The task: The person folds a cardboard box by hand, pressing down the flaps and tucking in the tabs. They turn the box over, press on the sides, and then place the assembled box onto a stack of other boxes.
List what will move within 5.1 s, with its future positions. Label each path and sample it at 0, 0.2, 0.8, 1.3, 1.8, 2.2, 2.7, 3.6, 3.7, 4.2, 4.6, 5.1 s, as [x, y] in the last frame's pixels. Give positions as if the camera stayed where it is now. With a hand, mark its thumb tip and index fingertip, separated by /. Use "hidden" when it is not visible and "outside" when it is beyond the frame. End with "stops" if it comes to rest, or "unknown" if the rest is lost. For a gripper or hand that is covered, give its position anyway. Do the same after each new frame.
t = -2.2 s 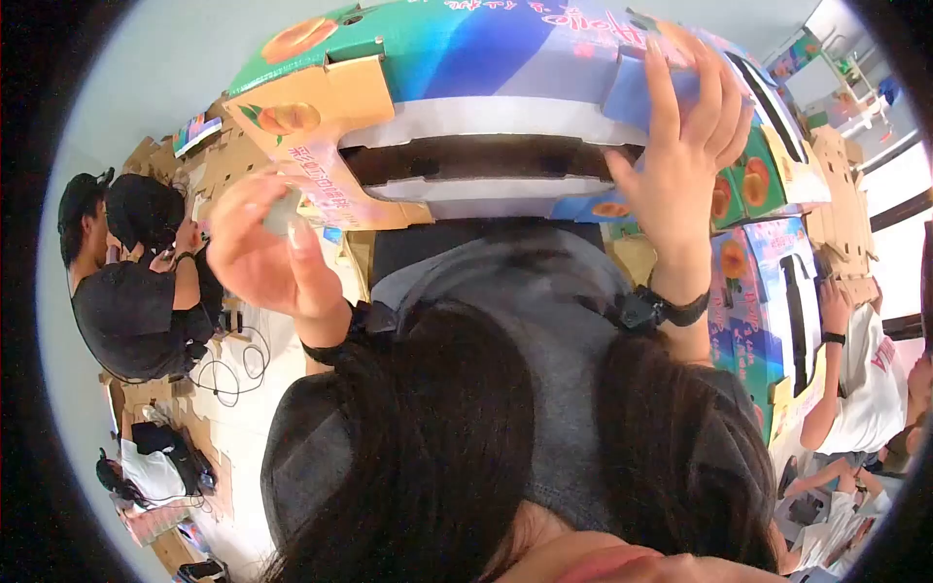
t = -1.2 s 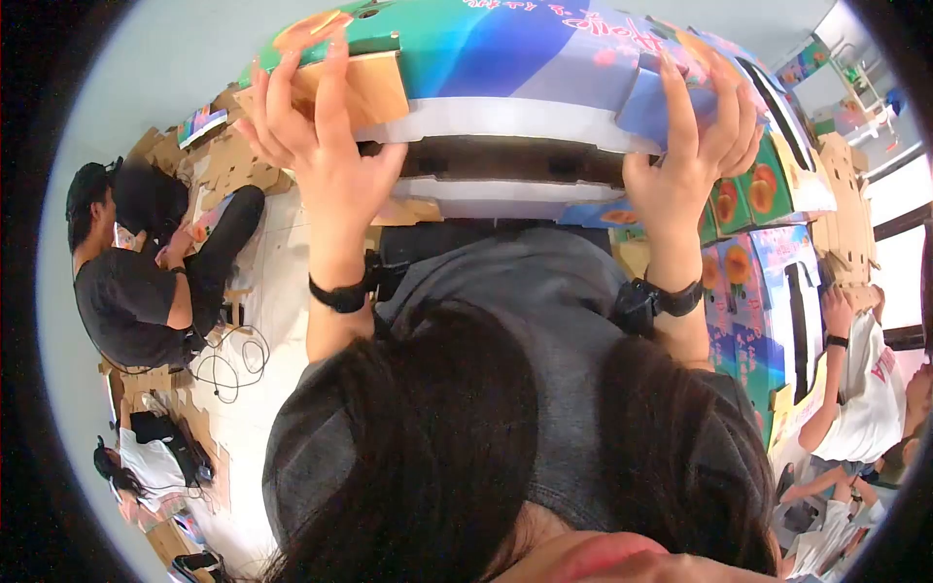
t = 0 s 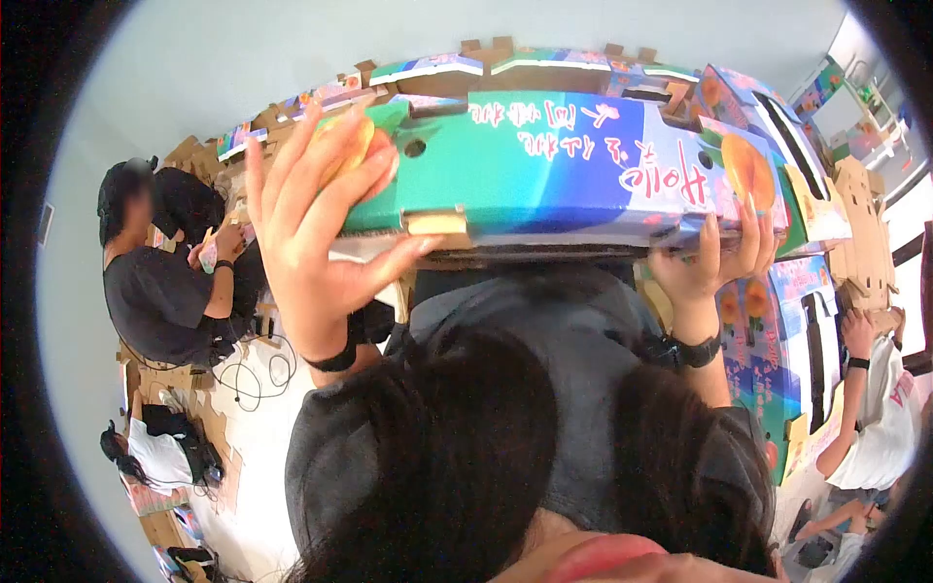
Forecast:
colorful peach-print cardboard box: [539, 175] [553, 200] [543, 218] [535, 213] [536, 235] [542, 228] [540, 176] [558, 203] [554, 205] [554, 227] [555, 238] [521, 136]
left hand: [431, 229]/[384, 149] [418, 286]/[373, 194] [344, 316]/[265, 171] [341, 297]/[287, 163] [353, 347]/[301, 171] [363, 325]/[286, 160] [428, 267]/[303, 179] [473, 263]/[500, 126] [472, 264]/[499, 127] [440, 273]/[476, 154] [440, 285]/[466, 173] [403, 245]/[370, 128]
right hand: [668, 217]/[690, 213] [643, 252]/[725, 250] [725, 285]/[750, 222] [717, 279]/[717, 243] [730, 295]/[729, 247] [734, 286]/[741, 237] [731, 213]/[745, 174] [727, 227]/[752, 186] [726, 230]/[753, 188] [693, 296]/[743, 233] [682, 305]/[747, 246] [664, 218]/[672, 222]

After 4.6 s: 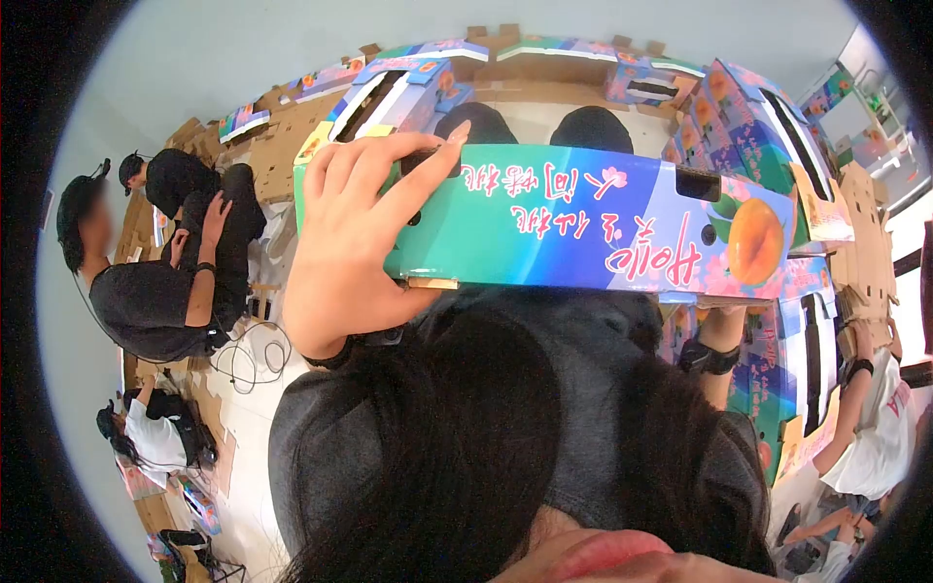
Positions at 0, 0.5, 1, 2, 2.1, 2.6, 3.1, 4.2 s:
colorful peach-print cardboard box: [551, 219] [512, 107] [497, 87] [421, 74] [423, 40] [777, 113] [774, 148] [802, 142]
colorful peach-print cardboard box: [382, 105] [382, 105] [382, 105] [382, 105] [382, 105] [382, 105] [382, 105] [367, 120]
left hand: [432, 265]/[462, 149] [396, 224]/[365, 104] [388, 232]/[334, 119] [524, 200]/[504, 147] [494, 180]/[462, 131] [356, 162]/[330, 146] [374, 170]/[359, 153] [397, 152]/[360, 149]
right hand: [681, 296]/[749, 240] [666, 207]/[674, 211] [531, 264]/[530, 126] [537, 132]/[606, 34] [563, 113]/[628, 5] [746, 129]/[756, 75] [751, 147]/[774, 116] [573, 201]/[565, 169]

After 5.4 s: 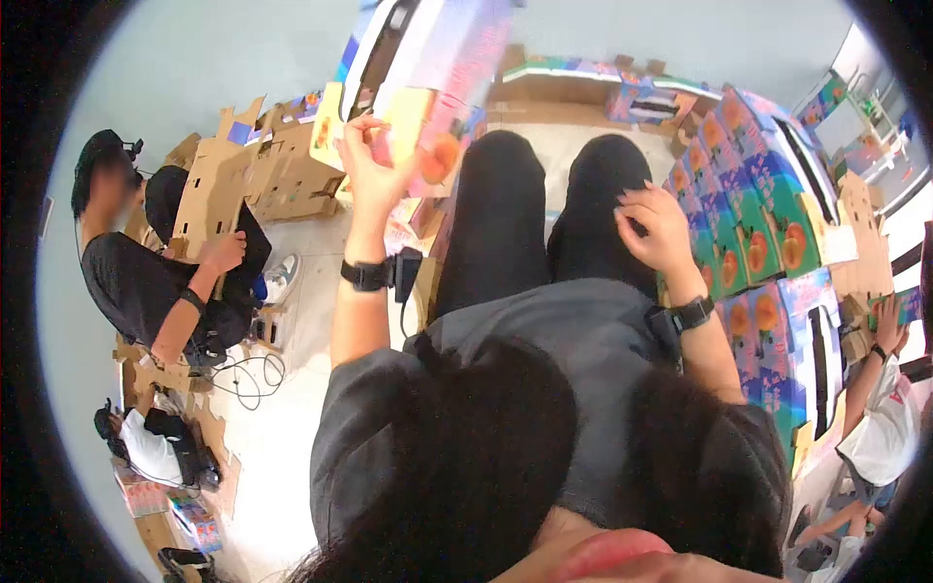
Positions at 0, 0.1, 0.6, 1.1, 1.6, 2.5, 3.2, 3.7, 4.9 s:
colorful peach-print cardboard box: [413, 73] [426, 53] [645, 187] [663, 201] [658, 185] [655, 164] [632, 181] [663, 228] [663, 290]
left hand: [419, 148]/[376, 124] [463, 150]/[408, 113] [539, 278]/[541, 227] [598, 315]/[627, 207] [613, 277]/[614, 194] [555, 252]/[559, 233] [577, 247]/[589, 108] [566, 260]/[558, 132] [514, 310]/[523, 198]
right hand: [624, 215]/[629, 209] [667, 193]/[677, 210] [719, 237]/[730, 231] [673, 262]/[692, 230] [675, 249]/[694, 223] [750, 204]/[767, 172] [721, 249]/[758, 196] [715, 268]/[753, 221] [723, 319]/[733, 247]

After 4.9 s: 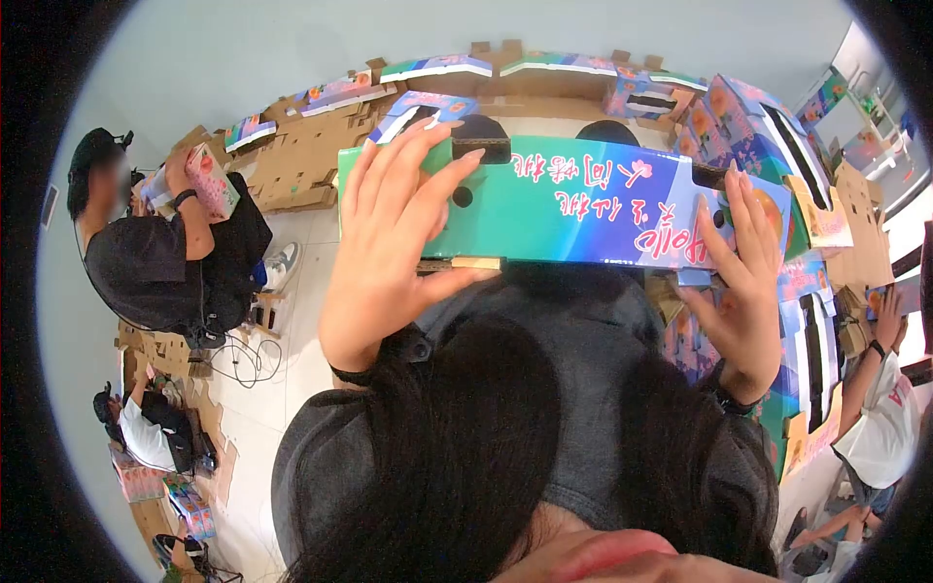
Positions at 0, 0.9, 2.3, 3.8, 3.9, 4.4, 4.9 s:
colorful peach-print cardboard box: [569, 204] [563, 197] [569, 189] [578, 168] [582, 169] [564, 168] [561, 164]
left hand: [474, 266]/[472, 155] [475, 260]/[472, 153] [430, 253]/[387, 144] [452, 233]/[413, 149] [455, 235]/[414, 150] [446, 233]/[430, 168] [445, 227]/[434, 174]
right hand: [694, 286]/[694, 206] [683, 274]/[682, 212] [718, 298]/[802, 210] [805, 291]/[849, 189] [743, 291]/[843, 184] [701, 240]/[719, 117] [668, 244]/[714, 87]

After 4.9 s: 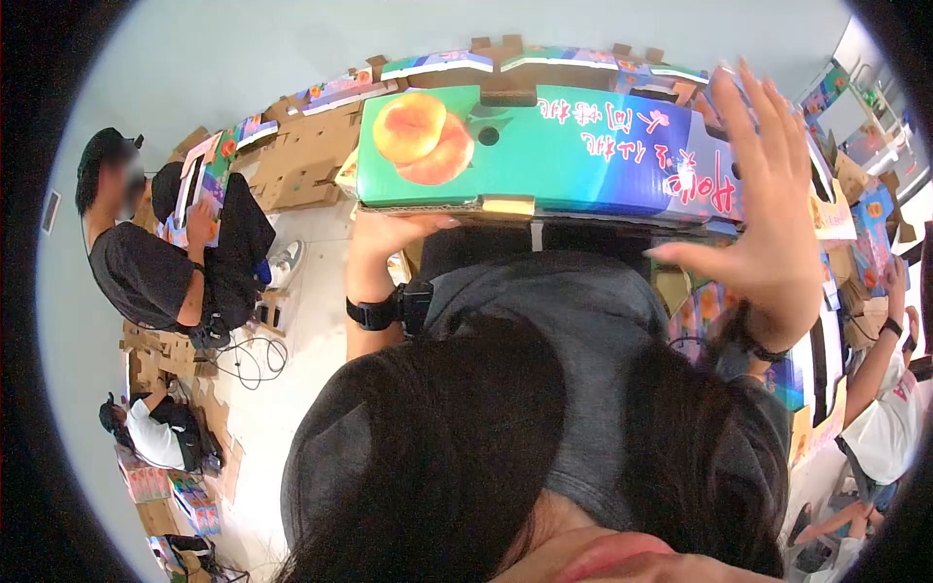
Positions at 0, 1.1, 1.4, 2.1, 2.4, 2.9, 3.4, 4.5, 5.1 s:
colorful peach-print cardboard box: [561, 157] [577, 123] [579, 110] [560, 110] [566, 111] [564, 115] [550, 137] [549, 149] [549, 153]
left hand: [447, 222]/[435, 169] [443, 65]/[438, 51] [461, 73]/[434, 75] [527, 201]/[530, 128] [526, 198]/[532, 128] [518, 217]/[523, 130] [476, 213]/[465, 137] [473, 227]/[483, 160] [398, 201]/[395, 186]
right hand: [669, 236]/[711, 77] [678, 161]/[696, 131] [609, 214]/[636, 135] [614, 187]/[618, 129] [640, 198]/[652, 153] [657, 185]/[647, 155] [670, 222]/[654, 153] [656, 234]/[644, 167] [618, 249]/[623, 206]

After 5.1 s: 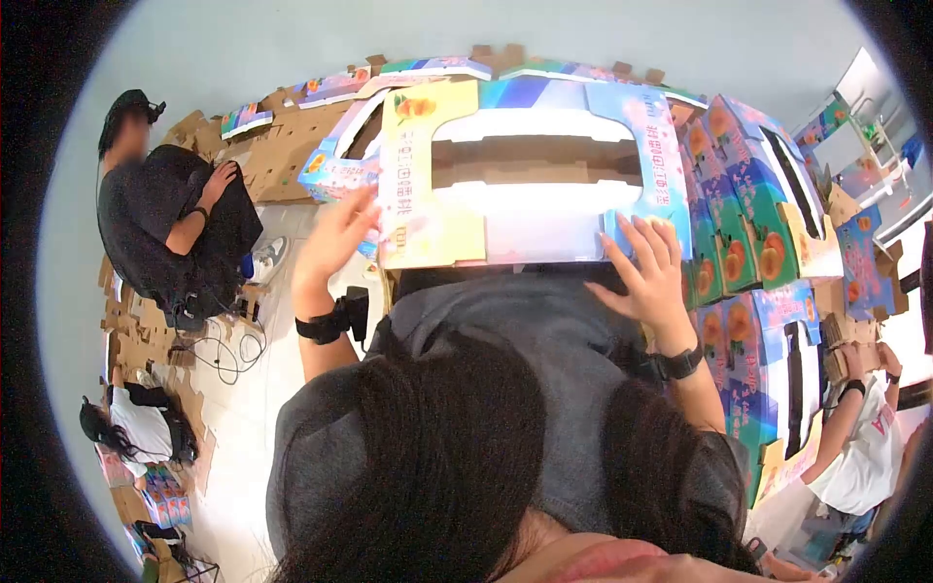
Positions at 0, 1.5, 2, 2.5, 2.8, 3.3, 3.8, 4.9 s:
colorful peach-print cardboard box: [535, 175] [589, 158] [621, 195] [832, 256] [874, 410] [812, 390] [798, 382] [796, 388]
left hand: [379, 213]/[378, 195] [454, 246]/[432, 183] [451, 200]/[417, 148] [437, 224]/[413, 154] [436, 223]/[417, 159] [433, 222]/[423, 165] [423, 215]/[414, 165] [402, 163]/[361, 149]
right hand: [597, 276]/[605, 235] [703, 241]/[623, 186] [660, 253]/[645, 178] [841, 357]/[875, 349] [860, 454]/[904, 425] [801, 472]/[843, 419] [811, 410]/[851, 373] [497, 288]/[531, 279]

